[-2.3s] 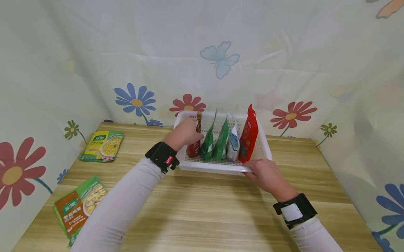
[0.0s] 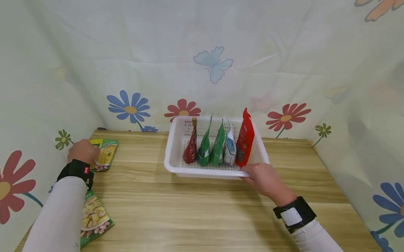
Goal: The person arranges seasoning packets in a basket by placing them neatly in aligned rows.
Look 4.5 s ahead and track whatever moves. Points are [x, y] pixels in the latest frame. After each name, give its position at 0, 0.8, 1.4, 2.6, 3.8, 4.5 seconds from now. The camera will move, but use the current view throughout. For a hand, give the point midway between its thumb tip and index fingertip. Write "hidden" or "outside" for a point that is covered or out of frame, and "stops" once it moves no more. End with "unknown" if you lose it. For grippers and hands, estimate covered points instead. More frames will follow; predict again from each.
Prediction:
yellow and green corn soup packet: [102, 154] [104, 154] [108, 156] [124, 155] [160, 168] [193, 183]
left hand: [100, 150] [101, 152] [102, 149] [125, 151] [162, 158] [194, 171]
right hand: [241, 175] [241, 176] [241, 175] [240, 175] [226, 176] [200, 195]

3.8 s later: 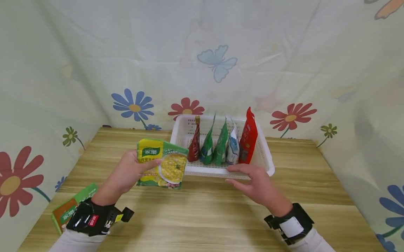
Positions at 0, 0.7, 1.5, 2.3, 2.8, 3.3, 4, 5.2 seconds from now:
yellow and green corn soup packet: [162, 165] [194, 180] [207, 175] [218, 151] [213, 151] [199, 150] [187, 161] [181, 133]
left hand: [165, 156] [197, 169] [205, 165] [230, 155] [221, 154] [209, 152] [194, 159] [185, 126]
right hand: [229, 175] [202, 194] [208, 181] unknown

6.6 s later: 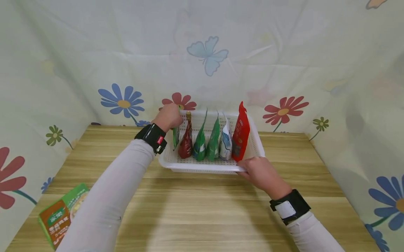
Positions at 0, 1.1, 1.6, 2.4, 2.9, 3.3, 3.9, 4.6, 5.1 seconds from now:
yellow and green corn soup packet: [176, 133] [178, 142] [179, 142] stops
green and brown mushroom soup packet: [66, 216] [66, 216] [66, 216] [66, 216] [66, 216] [66, 216] [66, 216] [64, 226] [68, 226]
left hand: [185, 120] [185, 134] [185, 140] [176, 139] [150, 154] [120, 174] [88, 189] [78, 204] unknown

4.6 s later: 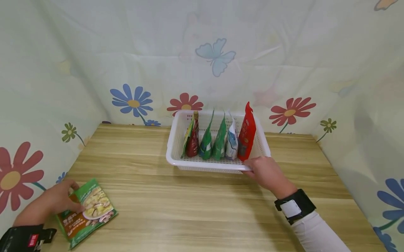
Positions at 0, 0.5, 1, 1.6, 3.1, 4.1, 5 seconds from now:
green and brown mushroom soup packet: [86, 212] [90, 212] [93, 212] [112, 204] [176, 186] [193, 189] [196, 179]
right hand: [244, 169] [244, 170] [244, 170] [244, 170] [214, 180] [195, 194] [200, 186]

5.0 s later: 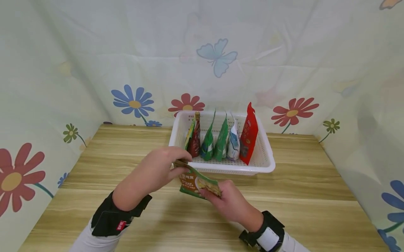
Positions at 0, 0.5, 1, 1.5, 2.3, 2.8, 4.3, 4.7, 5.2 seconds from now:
green and brown mushroom soup packet: [198, 181] [205, 160] [208, 154] [209, 155] [199, 152] [191, 143] [179, 126] [183, 126] [186, 133]
left hand: [194, 164] [200, 155] [221, 154] [221, 148] [204, 148] [196, 146] [182, 119] [189, 116] [194, 120]
right hand: [202, 188] [209, 169] [209, 160] [207, 166] [206, 171] [233, 169] [244, 170] stops

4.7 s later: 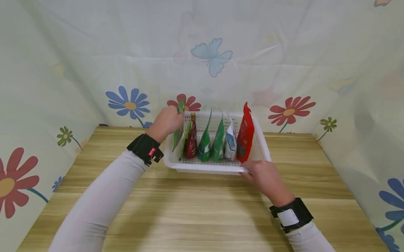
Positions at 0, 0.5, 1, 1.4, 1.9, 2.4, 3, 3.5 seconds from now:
green and brown mushroom soup packet: [179, 127] [182, 134] [182, 135] [183, 136] [183, 137] stops
left hand: [185, 117] [190, 120] [188, 126] [191, 125] [189, 128] [187, 138] [188, 142] [188, 143]

